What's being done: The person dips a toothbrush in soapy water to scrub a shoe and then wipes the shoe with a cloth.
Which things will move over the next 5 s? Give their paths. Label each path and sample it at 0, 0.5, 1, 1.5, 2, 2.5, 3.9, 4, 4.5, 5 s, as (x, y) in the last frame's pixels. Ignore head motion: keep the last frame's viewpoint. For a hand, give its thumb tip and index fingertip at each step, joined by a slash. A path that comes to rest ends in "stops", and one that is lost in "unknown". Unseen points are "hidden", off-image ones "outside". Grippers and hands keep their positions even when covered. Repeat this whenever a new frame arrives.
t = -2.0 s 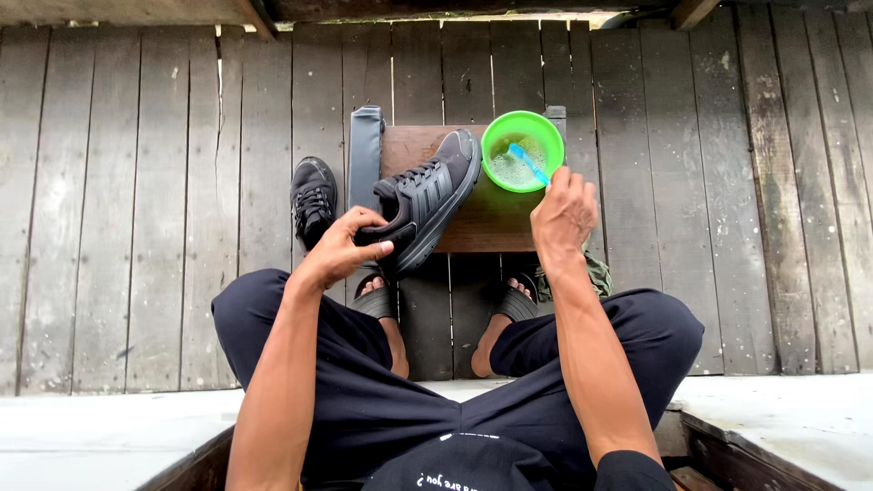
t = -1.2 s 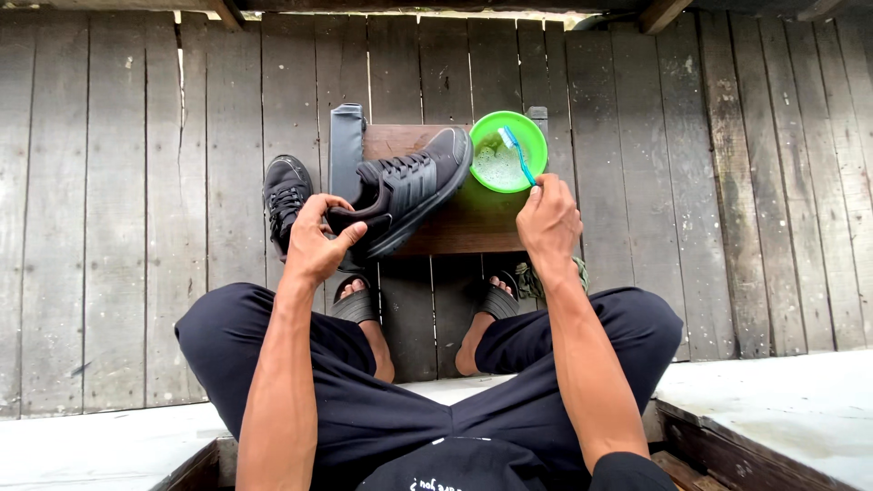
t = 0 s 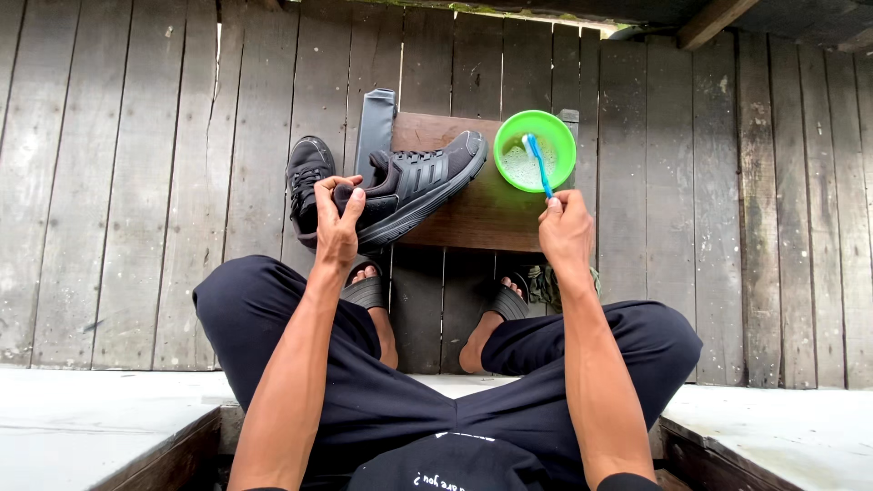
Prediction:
black striped sneaker: (412, 188) (419, 188) (419, 199) (416, 205) (424, 202) stops
blue toothbrush: (542, 169) (445, 231) (454, 238) (465, 230) (461, 236) (443, 249) (441, 258) (463, 235) (443, 255) (439, 260)
left hand: (361, 190)/(351, 184) (371, 195)/(367, 190) (366, 207)/(361, 205) (359, 202)/(355, 197) (381, 200)/(369, 195) (386, 188)/(373, 209) (387, 180)/(375, 207) stops
right hand: (558, 203)/(551, 204) (468, 247)/(466, 256) (470, 257)/(471, 271) (473, 260)/(471, 271) (474, 260)/(471, 272) (469, 267)/(469, 282) (460, 273)/(452, 281) (471, 265)/(461, 275) (461, 272)/(457, 286) (460, 274)/(456, 287)

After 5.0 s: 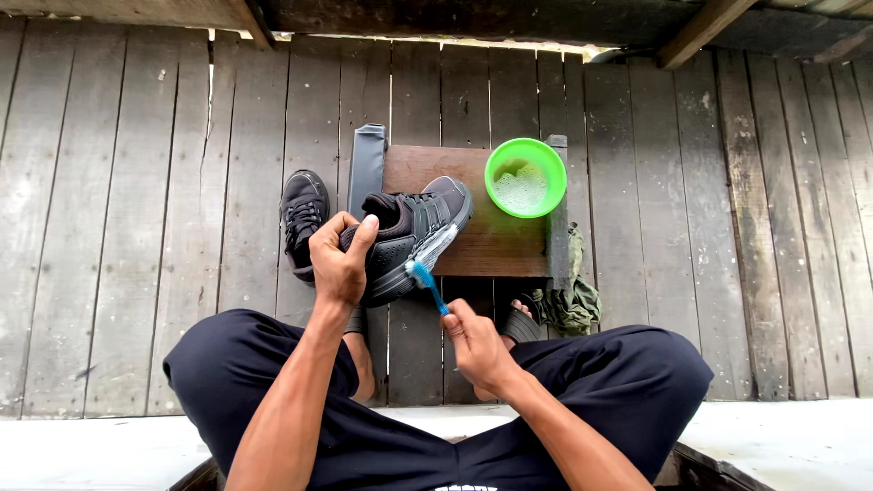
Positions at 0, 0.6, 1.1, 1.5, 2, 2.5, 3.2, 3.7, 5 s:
black striped sneaker: (415, 235) (419, 237) (417, 238) (415, 239) (417, 241) (416, 242) (413, 240) (408, 237) (397, 242)
blue toothbrush: (434, 292) (432, 291) (430, 300) (462, 271) (454, 286) (442, 302) (442, 301) (455, 274) (450, 271)
left hand: (375, 216)/(367, 243) (377, 220)/(368, 247) (375, 218)/(368, 247) (381, 225)/(373, 253) (384, 224)/(376, 250) (385, 223)/(372, 253) (380, 220)/(373, 247) (366, 220)/(362, 249) (343, 221)/(338, 247)
right hand: (456, 305)/(453, 318) (453, 305)/(452, 316) (458, 312)/(455, 324) (466, 308)/(465, 321) (467, 314)/(468, 324) (462, 323)/(467, 329) (462, 323)/(463, 335) (462, 306)/(463, 319) (461, 289)/(460, 299)

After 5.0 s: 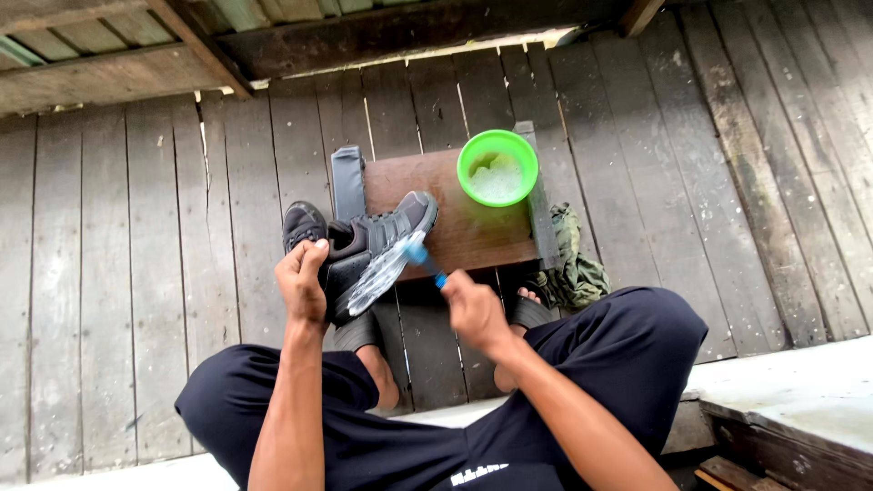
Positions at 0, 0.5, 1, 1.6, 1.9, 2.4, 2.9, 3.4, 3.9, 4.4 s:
blue toothbrush: (432, 271) (422, 284) (431, 276) (442, 275) (455, 259) (461, 268) (446, 274) (429, 283) (418, 293) (434, 276)
right hand: (445, 286)/(448, 296) (443, 291)/(446, 300) (452, 287)/(452, 297) (459, 286)/(460, 297) (466, 279)/(468, 293) (473, 281)/(475, 294) (464, 287)/(465, 297) (451, 298)/(453, 307) (442, 309)/(444, 319) (440, 303)/(441, 313)

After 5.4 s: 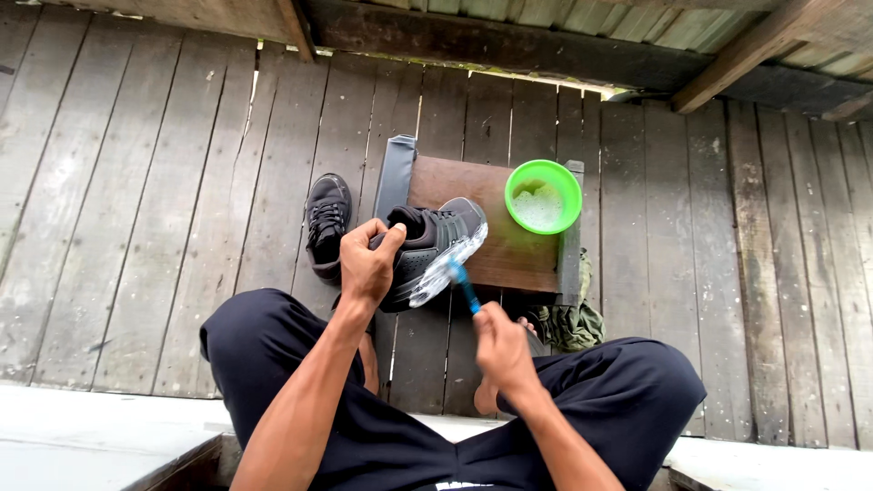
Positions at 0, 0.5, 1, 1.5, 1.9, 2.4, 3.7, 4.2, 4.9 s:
blue toothbrush: (468, 292) (452, 305) (451, 310) (447, 308) (478, 281) (462, 287) (444, 300) (441, 298) (463, 284)
left hand: (400, 226)/(382, 254) (406, 227)/(397, 252) (403, 223)/(397, 250) (400, 221)/(391, 247) (395, 224)/(385, 250) (384, 224)/(373, 249) (375, 228)/(367, 251) (377, 228)/(368, 252) (382, 225)/(376, 250)
right hand: (475, 318)/(478, 333) (473, 326)/(473, 337) (479, 325)/(477, 338) (472, 327)/(472, 339) (479, 312)/(478, 326) (469, 311)/(467, 320) (463, 311)/(461, 321) (460, 314)/(458, 325) (467, 311)/(465, 321)

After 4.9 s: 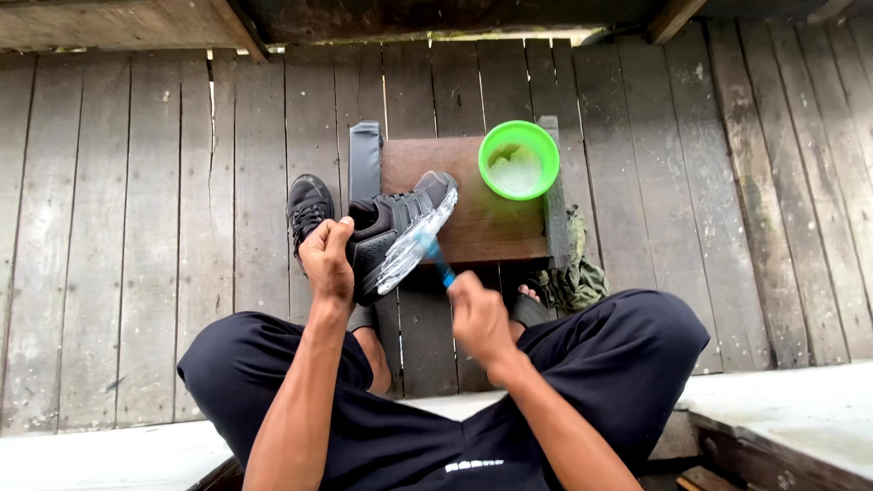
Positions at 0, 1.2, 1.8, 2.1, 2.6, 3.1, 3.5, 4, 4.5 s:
black striped sneaker: (397, 232) (405, 233) (406, 233) (405, 236) (411, 236) (416, 234) (407, 235) stops
blue toothbrush: (442, 266) (462, 263) (465, 264) (450, 290) (450, 286) (453, 284) (439, 285) stops
left hand: (348, 221)/(346, 247) (374, 202)/(369, 246) (367, 200)/(371, 242) (367, 202)/(367, 244) (371, 203)/(365, 246) (372, 207)/(372, 245) (359, 213)/(362, 250) (359, 211)/(356, 251) (349, 219)/(353, 253)
right hand: (450, 293)/(450, 303) (480, 296)/(487, 309) (477, 297)/(482, 310) (474, 309)/(483, 318) (472, 305)/(483, 317) (467, 306)/(474, 317) (459, 303)/(467, 317) (454, 310)/(460, 321) (456, 303)/(462, 315)

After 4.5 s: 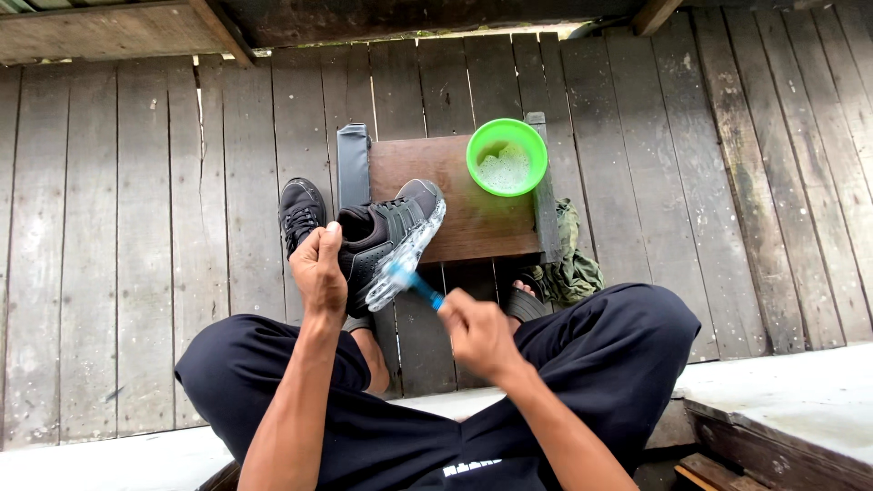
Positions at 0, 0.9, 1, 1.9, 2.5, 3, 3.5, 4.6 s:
black striped sneaker: (389, 241) (383, 258) (382, 258) (385, 256) (385, 251) (381, 248) (399, 244) (369, 271)
blue toothbrush: (424, 291) (468, 247) (454, 261) (481, 250) (477, 248) (483, 237) (535, 174) (516, 182)
olive green cloth: (569, 271) (569, 271) (569, 271) (569, 271) (569, 271) (569, 271) (569, 271) (511, 322)
left hand: (335, 226)/(341, 259) (322, 243)/(317, 263) (321, 243)/(315, 262) (324, 248)/(316, 269) (321, 240)/(318, 261) (316, 238)/(316, 256) (336, 235)/(337, 257) (301, 261)/(302, 280)
right hand: (445, 305)/(452, 317) (467, 278)/(466, 287) (465, 281)/(465, 292) (482, 281)/(480, 295) (479, 271)/(475, 283) (485, 259)/(477, 271) (536, 185)/(549, 187) (511, 292)/(526, 301)

